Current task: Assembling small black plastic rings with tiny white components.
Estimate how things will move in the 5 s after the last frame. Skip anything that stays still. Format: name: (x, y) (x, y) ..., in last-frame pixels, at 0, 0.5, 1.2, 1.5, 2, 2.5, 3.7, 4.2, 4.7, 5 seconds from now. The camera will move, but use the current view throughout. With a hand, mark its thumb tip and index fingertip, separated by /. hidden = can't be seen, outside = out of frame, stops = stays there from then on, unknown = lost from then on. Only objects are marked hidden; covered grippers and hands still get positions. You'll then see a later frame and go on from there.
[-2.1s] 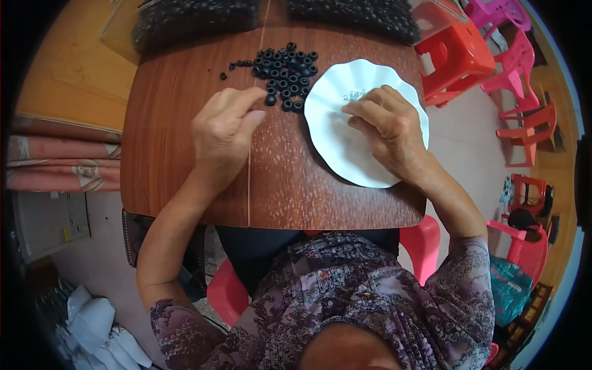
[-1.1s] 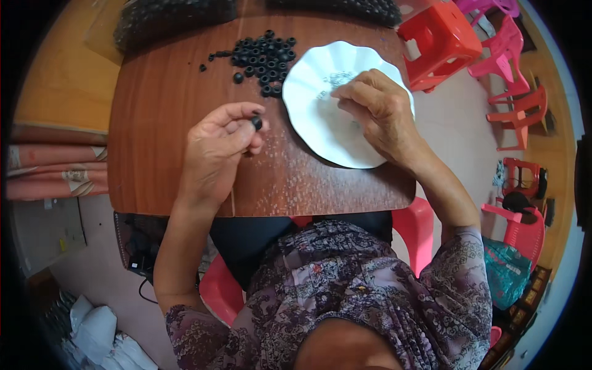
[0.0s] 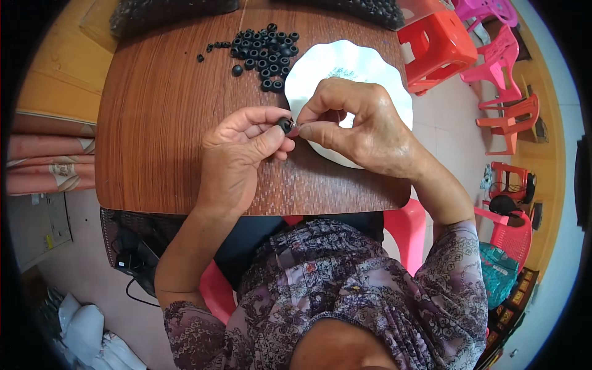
black round plastic shell: (284, 125) (273, 127) (238, 116) (216, 119) (209, 117) (194, 130) (315, 123) (323, 125) (328, 122) (338, 127)
small black plastic plunger: (200, 58) (200, 58) (200, 58) (200, 58) (200, 58) hidden (334, 114) (332, 123) (332, 115) (340, 120)
tiny silver spring: (292, 122) (270, 118) (241, 115) (218, 117) (211, 116) (196, 129) (316, 122) hidden hidden hidden
left hand: (279, 130)/(283, 115) (272, 132)/(275, 116) (230, 117)/(237, 103) (210, 123)/(216, 110) (203, 121)/(209, 110) (188, 134)/(194, 123) (308, 126)/(313, 113) (322, 131)/(319, 113) (319, 126)/(322, 116) (324, 129)/(330, 119)
right hand: (310, 130)/(312, 123) (282, 122)/(295, 125) (238, 102)/(246, 98) (211, 51)/(201, 46) (224, 69)/(215, 65) (201, 78)/(193, 76) (341, 116)/(339, 103) (339, 123)/(338, 114) (333, 136)/(337, 104) (334, 135)/(348, 105)

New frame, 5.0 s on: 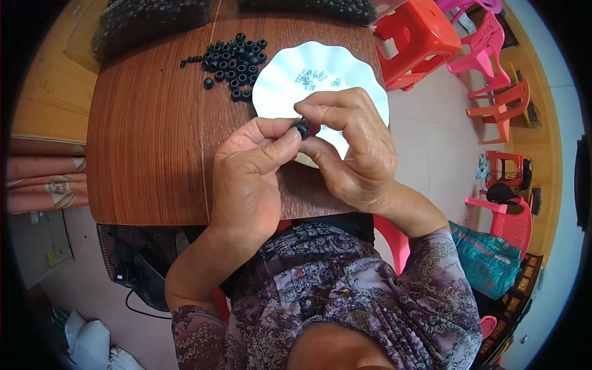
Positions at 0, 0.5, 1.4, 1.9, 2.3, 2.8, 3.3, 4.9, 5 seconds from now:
black round plastic shell: (302, 130) (302, 139) (294, 136) (138, 36) hidden hidden hidden hidden hidden
black round plastic shell: (208, 83) (208, 83) (208, 83) (208, 83) (208, 83) (216, 96) (226, 113) (209, 125) (202, 126)
small black plastic plunger: (304, 123) (307, 136) hidden hidden hidden hidden hidden hidden hidden
left hand: (287, 133)/(295, 123) (288, 139)/(295, 131) (290, 131)/(297, 126) (138, 40)/(136, 28) outside (212, 83)/(204, 76) (222, 114)/(226, 103) (205, 133)/(213, 119) (199, 133)/(207, 119)
right hand: (300, 139)/(308, 107) (305, 145)/(310, 117) (302, 143)/(297, 123) (311, 99)/(307, 73) (297, 96)/(289, 85) (324, 99)/(315, 90) (317, 117)/(311, 115) (220, 76)/(227, 76) (216, 64)/(217, 60)

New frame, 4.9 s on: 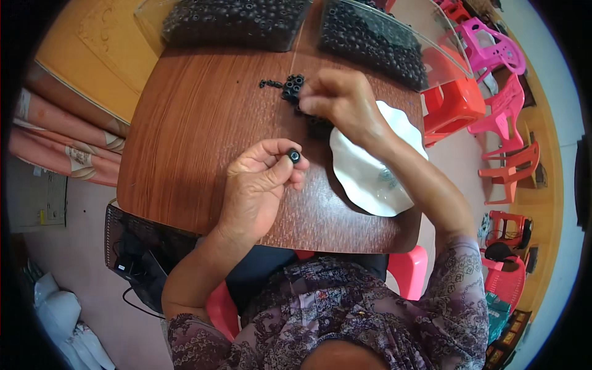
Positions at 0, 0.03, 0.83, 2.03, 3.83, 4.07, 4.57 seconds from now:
black round plastic shell: (293, 155) (286, 154) (271, 151) (358, 174) (372, 189) (365, 185) (348, 176)
small black plastic plunger: (262, 84) (262, 84) (266, 85) (366, 179) hidden hidden (352, 173)
tiny silver spring: (295, 155) (288, 154) (273, 150) hidden hidden hidden hidden
left hand: (285, 161)/(292, 150) (279, 159)/(287, 148) (265, 153)/(272, 141) (355, 178)/(357, 167) (368, 187)/(369, 177) (369, 182)/(370, 174) (342, 179)/(347, 167)
right hand: (302, 111)/(307, 113) (297, 97)/(298, 93) (282, 106)/(281, 101) (369, 190)/(375, 182) (369, 193)/(384, 178) (368, 191)/(384, 179) (350, 181)/(360, 158)

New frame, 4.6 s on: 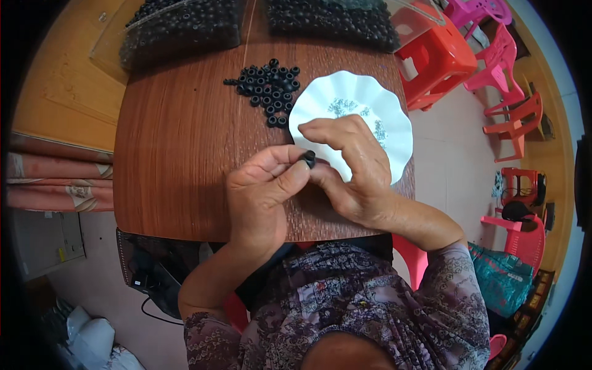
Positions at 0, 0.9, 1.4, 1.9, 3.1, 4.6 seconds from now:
black round plastic shell: hidden hidden hidden hidden (265, 159) (278, 169)
left hand: (301, 164)/(308, 149) (293, 159)/(297, 152) (128, 1)/outside (271, 53)/(269, 47) (258, 154)/(267, 145) (271, 168)/(282, 158)
right hand: (316, 164)/(315, 138) (303, 176)/(307, 145) (344, 126)/(345, 113) (349, 127)/(352, 121) (353, 133)/(347, 125) (344, 141)/(333, 134)

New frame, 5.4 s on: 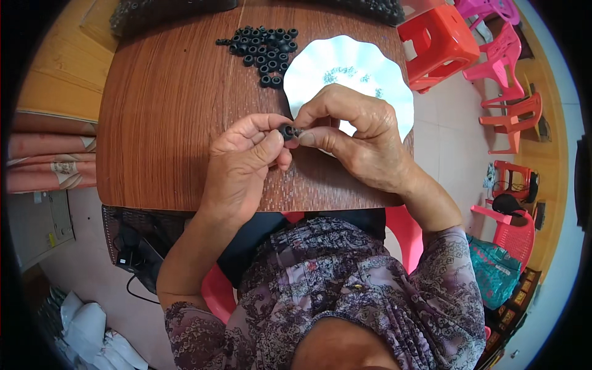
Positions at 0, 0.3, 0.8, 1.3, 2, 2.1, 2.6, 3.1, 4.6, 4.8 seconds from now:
black round plastic shell: (286, 132) (290, 136) (249, 114) (219, 115) (275, 118) (287, 120) (313, 130) (315, 127) (321, 126) (312, 128)
small black plastic plunger: (219, 43) (219, 43) (219, 43) (237, 62) (282, 114) (286, 115) (306, 118) (325, 122) (328, 123) (317, 124)
tiny silver spring: (296, 132) (292, 135) (251, 113) (221, 113) (275, 116) (287, 117) hidden hidden hidden hidden
left hand: (276, 133)/(285, 120) (283, 137)/(291, 124) (244, 116)/(254, 108) (213, 118)/(222, 114) (262, 117)/(278, 106) (275, 120)/(290, 109) (311, 134)/(316, 118) (310, 133)/(311, 115) (311, 125)/(317, 115) (305, 124)/(306, 111)
right hand: (306, 138)/(307, 125) (299, 139)/(302, 127) (276, 70)/(264, 64) (218, 40)/(220, 39) (285, 120)/(293, 107) (296, 125)/(304, 111) (320, 138)/(333, 123) (333, 121)/(330, 114) (326, 134)/(335, 110) (320, 137)/(324, 114)

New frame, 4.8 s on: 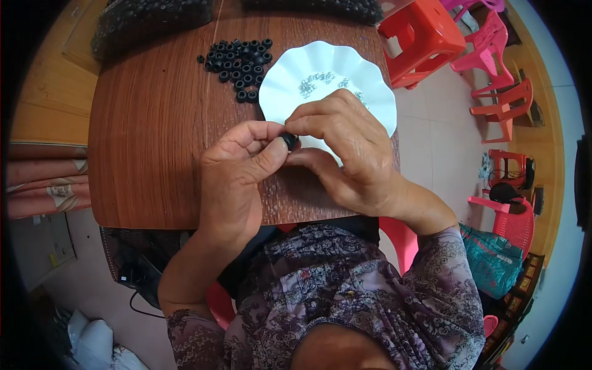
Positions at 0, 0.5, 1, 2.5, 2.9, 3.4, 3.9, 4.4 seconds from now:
left hand: (281, 138)/(283, 124) (287, 149)/(292, 137) (286, 147)/(288, 134) (287, 146)/(295, 135) (282, 139)/(291, 135) (286, 138)/(293, 129) (283, 154)/(289, 135) (292, 154)/(295, 141)
right hand: (298, 150)/(297, 128) (300, 144)/(297, 134) (300, 149)/(299, 131) (293, 154)/(296, 127) (293, 154)/(294, 128) (295, 149)/(292, 120) (293, 162)/(291, 130) (304, 145)/(298, 128)

